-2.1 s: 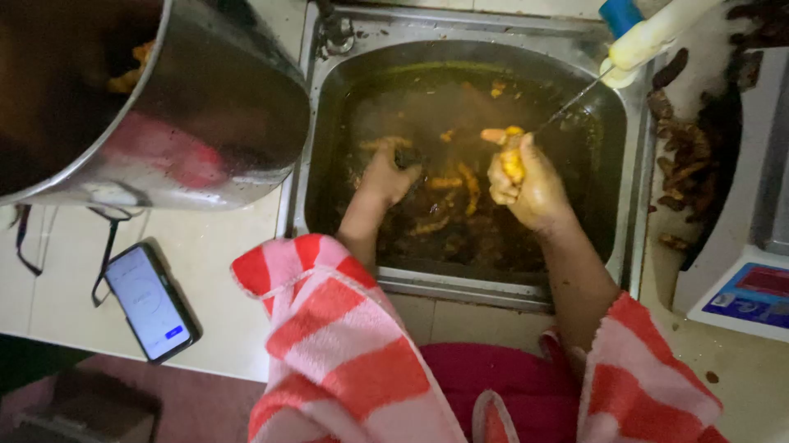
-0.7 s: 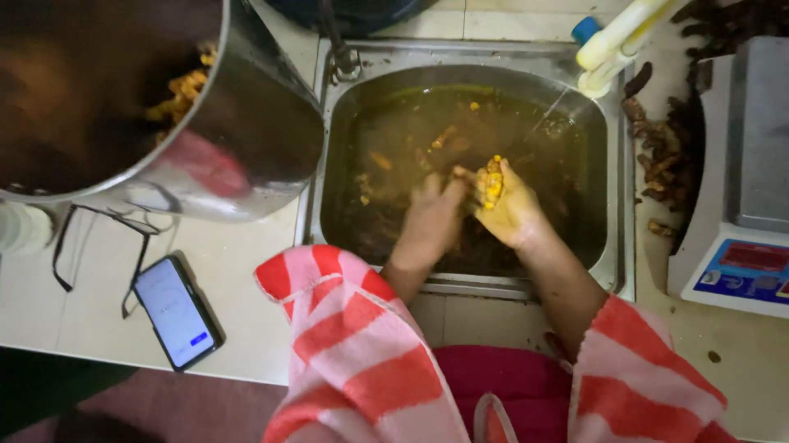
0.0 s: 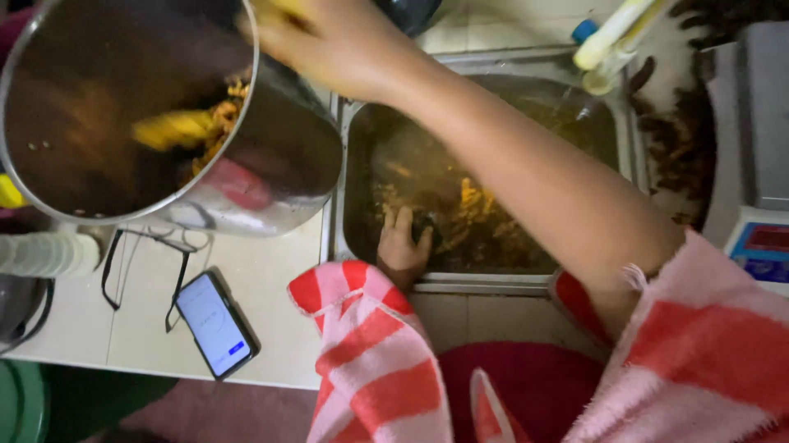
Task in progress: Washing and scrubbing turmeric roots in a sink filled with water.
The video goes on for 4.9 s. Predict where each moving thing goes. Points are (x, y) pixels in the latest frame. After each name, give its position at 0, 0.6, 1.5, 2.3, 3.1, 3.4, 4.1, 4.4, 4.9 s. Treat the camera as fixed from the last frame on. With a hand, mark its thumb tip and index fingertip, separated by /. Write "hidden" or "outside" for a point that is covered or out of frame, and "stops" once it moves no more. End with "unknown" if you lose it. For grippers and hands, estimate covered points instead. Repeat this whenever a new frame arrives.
dark green scouring pad: (422, 228) (418, 217) (428, 163) (516, 168) hidden hidden hidden hidden hidden
long knobbly turmeric roots: hidden (471, 211) (516, 187) (520, 198) (493, 175) (505, 196) (505, 195) (494, 175) (511, 203)
left hand: (429, 228)/(417, 213) (426, 224)/(417, 203) (433, 171)/(417, 153) (519, 162)/(508, 141) (421, 193)/(416, 176) (497, 178)/(495, 163) (495, 169)/(498, 157) (423, 189)/(414, 162) (514, 162)/(495, 148)
right hand: (253, 32)/(261, 35) (452, 201)/(441, 177) (505, 176)/(504, 166) (513, 160)/(503, 154) (497, 164)/(481, 156) (499, 165)/(484, 173) (498, 174)/(486, 175) (496, 165)/(483, 163) (503, 173)/(496, 169)

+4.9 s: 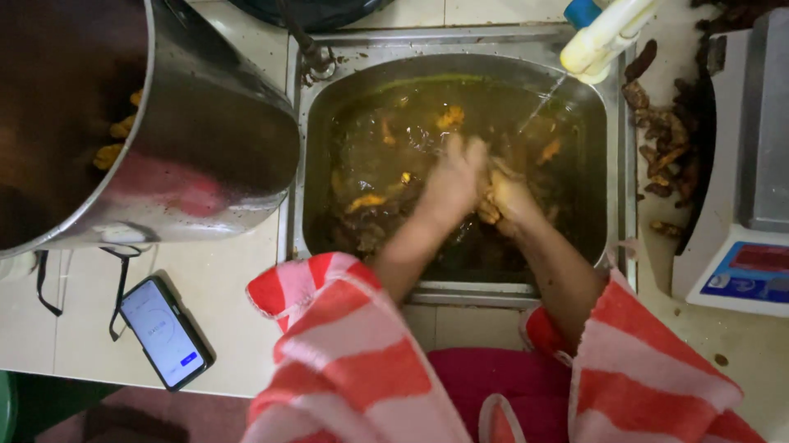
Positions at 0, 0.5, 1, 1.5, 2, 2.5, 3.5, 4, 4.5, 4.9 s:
dark green scouring pad: hidden hidden (467, 153) (500, 183) (499, 186) (497, 188) (475, 173) (465, 166) (472, 174) (478, 166)
long knobbly turmeric roots: (488, 199) (466, 170) (490, 180) (462, 156) (476, 182) (457, 158) (479, 175) (480, 191) (480, 180) (479, 179)
left hand: (491, 160)/(472, 141) (414, 143)/(404, 126) (475, 148)/(468, 133) (488, 176)/(486, 144) (419, 133)/(420, 117) (496, 185)/(491, 167) (402, 167)/(384, 132) (458, 172)/(463, 150) (471, 178)/(471, 158) (477, 161)/(484, 154)
right hand: (481, 166)/(474, 161) (483, 156)/(468, 152) (488, 149)/(472, 152) (478, 164)/(471, 152) (471, 168)/(459, 158) (486, 152)/(473, 158) (483, 163)/(463, 151) (474, 169)/(467, 155) (457, 205)/(459, 172) (468, 184)/(467, 164)

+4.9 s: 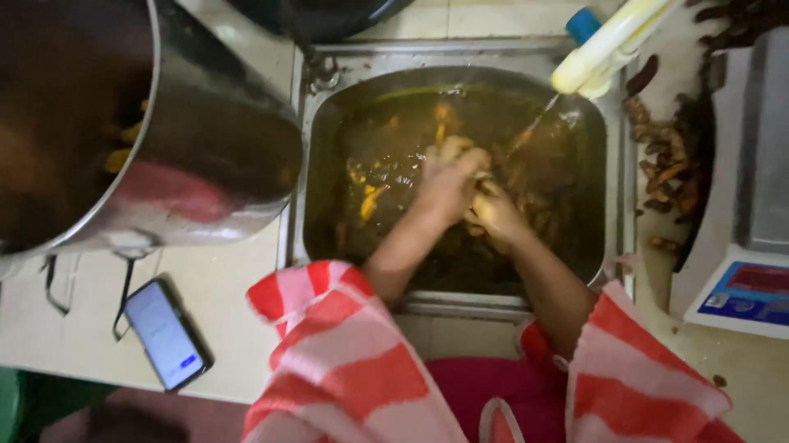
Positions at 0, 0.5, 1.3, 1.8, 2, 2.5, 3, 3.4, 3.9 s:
dark green scouring pad: (478, 178) (439, 164) (477, 162) (442, 155) (463, 181) (461, 172) (458, 161) (482, 180) (514, 205)
long knobbly turmeric roots: (480, 191) (480, 163) (465, 180) (457, 189) (471, 187) (454, 194) (474, 183) (478, 152) (495, 161)
left hand: (478, 174)/(484, 167) (441, 163)/(449, 161) (466, 162)/(472, 148) (446, 155)/(440, 144) (464, 188)/(464, 170) (450, 148)/(445, 137) (463, 177)/(458, 163) (414, 197)/(414, 180) (516, 214)/(512, 194)
right hand: (469, 196)/(468, 176) (473, 183)/(479, 148) (474, 183)/(468, 184) (456, 203)/(453, 173) (455, 205)/(453, 173) (452, 206)/(457, 179) (471, 201)/(465, 169) (488, 166)/(474, 152) (492, 159)/(476, 165)

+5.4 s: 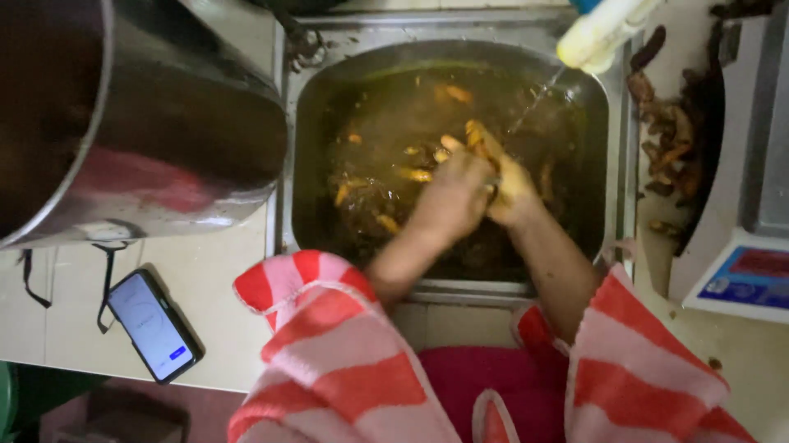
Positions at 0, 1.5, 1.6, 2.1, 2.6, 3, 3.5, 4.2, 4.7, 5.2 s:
dark green scouring pad: (488, 187) hidden hidden hidden (468, 158) (473, 163) (456, 137) (455, 150) (355, 181) (348, 196)
long knobbly turmeric roots: (480, 144) (482, 170) (471, 182) (460, 158) (475, 181) (475, 181) (471, 171) (476, 178) (458, 143) outside
left hand: (485, 190)/(489, 172) (462, 158)/(456, 141) (445, 153)/(435, 144) (425, 124)/(404, 103) (475, 166)/(467, 149) (445, 160)/(436, 154) (457, 135)/(446, 130) (462, 149)/(460, 137) (367, 181)/(353, 164) (358, 201)/(346, 189)
right hand: (482, 144)/(468, 130) (469, 169)/(456, 167) (468, 163)/(457, 162) (477, 152)/(463, 153) (472, 160)/(462, 175) (466, 168)/(467, 188) (478, 159)/(479, 185) (478, 152)/(470, 179) (472, 139)/(468, 129) (143, 56)/(202, 72)

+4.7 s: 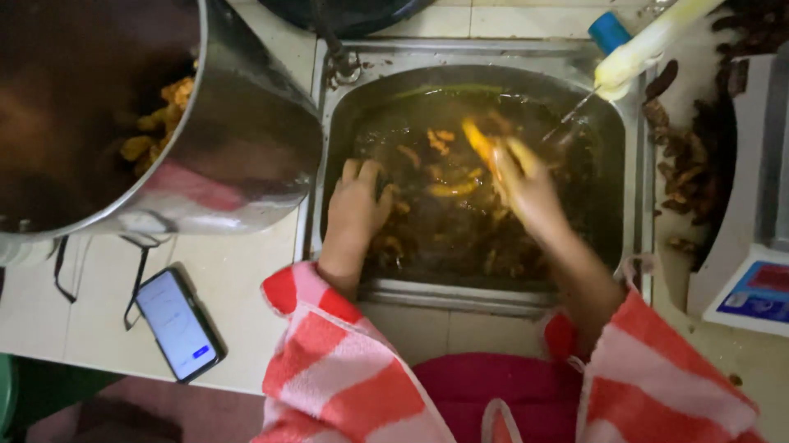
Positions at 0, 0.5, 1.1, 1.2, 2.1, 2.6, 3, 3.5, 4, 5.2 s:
dark green scouring pad: (381, 185) (372, 200) (386, 202) (388, 195) (416, 172) (535, 201) (501, 180) (467, 158) (497, 182) (432, 173)
long knobbly turmeric roots: (485, 150) (56, 137) hidden hidden hidden hidden hidden hidden hidden hidden
thick tapered turmeric roots: hidden hidden (438, 189) (453, 181) (496, 186) (506, 167) (505, 171) (522, 182) (519, 177) (509, 161)
left hand: (393, 186)/(380, 169) (382, 205)/(370, 193) (398, 206)/(388, 192) (398, 196)/(389, 182) (423, 185)/(412, 166) (529, 201)/(526, 181) (526, 193)/(531, 181) (482, 167)/(472, 155) (508, 195)/(499, 165) (439, 183)/(427, 154)
right hand: (499, 147)/(495, 138) (232, 50)/(276, 67) (452, 207)/(460, 201) (449, 210)/(455, 192) (507, 176)/(488, 169) (516, 154)/(501, 165) (518, 166)/(519, 187) (548, 154)/(518, 151) (527, 145)/(510, 155) (502, 170)/(504, 147)

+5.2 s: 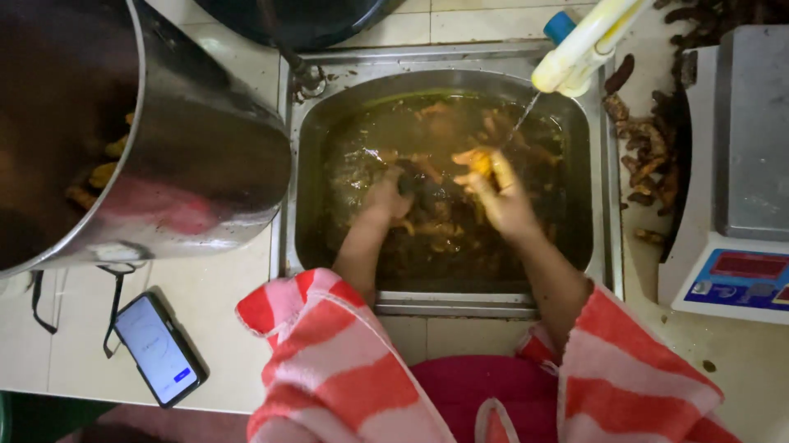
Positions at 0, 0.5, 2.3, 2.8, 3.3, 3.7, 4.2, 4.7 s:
dark green scouring pad: (406, 182) (400, 171) (370, 212) (390, 212) (403, 182) hidden hidden hidden
thick tapered turmeric roots: (482, 165) (484, 184) hidden (109, 172) stops
ridged turmeric roots: hidden hidden hidden (435, 220) (463, 205) (460, 212) (498, 216) (489, 215)
left hand: (413, 192)/(400, 164) (402, 182)/(402, 166) (378, 223)/(365, 200) (397, 222)/(390, 200) (416, 183)/(408, 173) (457, 166)/(444, 159) (507, 192)/(497, 189) (487, 176)/(473, 171)
right hand: (468, 177)/(469, 155) (487, 169)/(476, 165) unknown

